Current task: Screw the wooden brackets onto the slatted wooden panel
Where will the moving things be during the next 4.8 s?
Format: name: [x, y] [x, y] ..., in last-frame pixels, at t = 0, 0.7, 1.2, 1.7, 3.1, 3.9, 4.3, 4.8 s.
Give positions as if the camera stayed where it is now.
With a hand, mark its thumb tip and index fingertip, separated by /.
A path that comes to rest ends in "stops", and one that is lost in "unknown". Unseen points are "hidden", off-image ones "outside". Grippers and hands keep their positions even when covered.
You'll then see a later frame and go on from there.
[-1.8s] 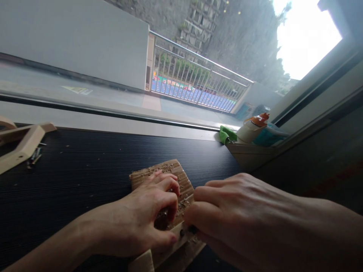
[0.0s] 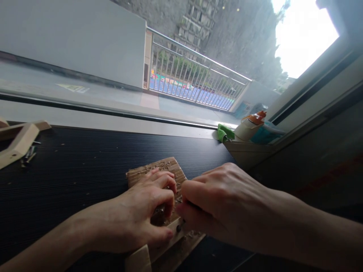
right hand: [188, 206]/[200, 217] [193, 204]/[202, 210] [202, 224]/[208, 238] [212, 228]/[211, 242] [218, 231]/[219, 252] [213, 237]/[211, 253] [207, 226]/[211, 231] [208, 230]/[208, 239]

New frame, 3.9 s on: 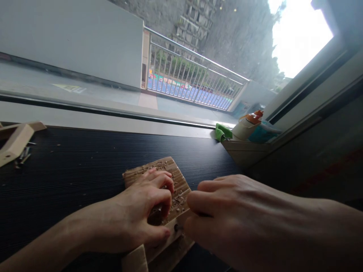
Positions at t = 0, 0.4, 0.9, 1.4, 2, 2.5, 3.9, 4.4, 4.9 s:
left hand: [171, 231]/[171, 220] [170, 231]/[164, 223] [170, 231]/[166, 221] [170, 233]/[164, 224] [171, 232]/[166, 223] [171, 227]/[168, 219] [173, 225]/[170, 222] [174, 225]/[169, 222] [173, 227]/[164, 224]
right hand: [208, 234]/[207, 250] [203, 224]/[207, 228] [204, 227]/[204, 236] [210, 223]/[206, 233] [209, 222]/[203, 224] [200, 217]/[207, 227] [208, 220]/[211, 235] [215, 226]/[216, 241] [216, 217]/[220, 238]

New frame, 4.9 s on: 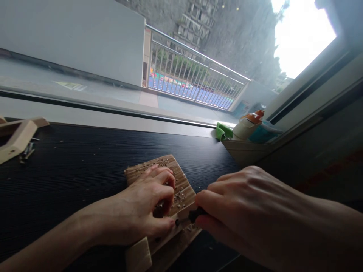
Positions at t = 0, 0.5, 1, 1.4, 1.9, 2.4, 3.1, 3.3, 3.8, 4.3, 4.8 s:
black-handled screwdriver: [194, 215] [191, 217] [189, 221] [190, 218] [188, 210] [183, 223] [192, 219] [189, 218] [193, 215] [188, 212] [190, 213]
left hand: [174, 222]/[166, 220] [174, 220]/[170, 217] [176, 220]/[171, 218] [175, 221]/[171, 218] [174, 221]/[172, 217] [175, 219]/[170, 218] [175, 221]/[171, 217] [175, 219]/[171, 217] [175, 221]/[170, 218] [175, 220]/[174, 216] [174, 219]/[173, 216]
right hand: [216, 213]/[220, 232] [208, 219]/[208, 232] [212, 218]/[211, 236] [204, 224]/[215, 234] [206, 212]/[201, 222] [215, 230]/[212, 243] [216, 221]/[211, 226] [210, 219]/[210, 231] [209, 214]/[210, 219] [204, 213]/[208, 224] [214, 211]/[208, 227]

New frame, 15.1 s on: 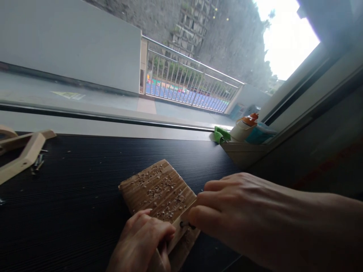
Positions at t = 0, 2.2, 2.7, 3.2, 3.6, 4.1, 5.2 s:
black-handled screwdriver: [191, 225] [174, 159] [172, 162] [172, 160] [179, 156] [180, 156] [205, 146]
curved wooden bracket with two holes: hidden outside outside outside outside outside [146, 175]
right hand: [218, 229]/[206, 239] [181, 162]/[175, 158] [177, 168]/[174, 161] [182, 165]/[177, 158] [186, 159]/[182, 154] [187, 159]/[182, 155] [215, 139]/[211, 143]

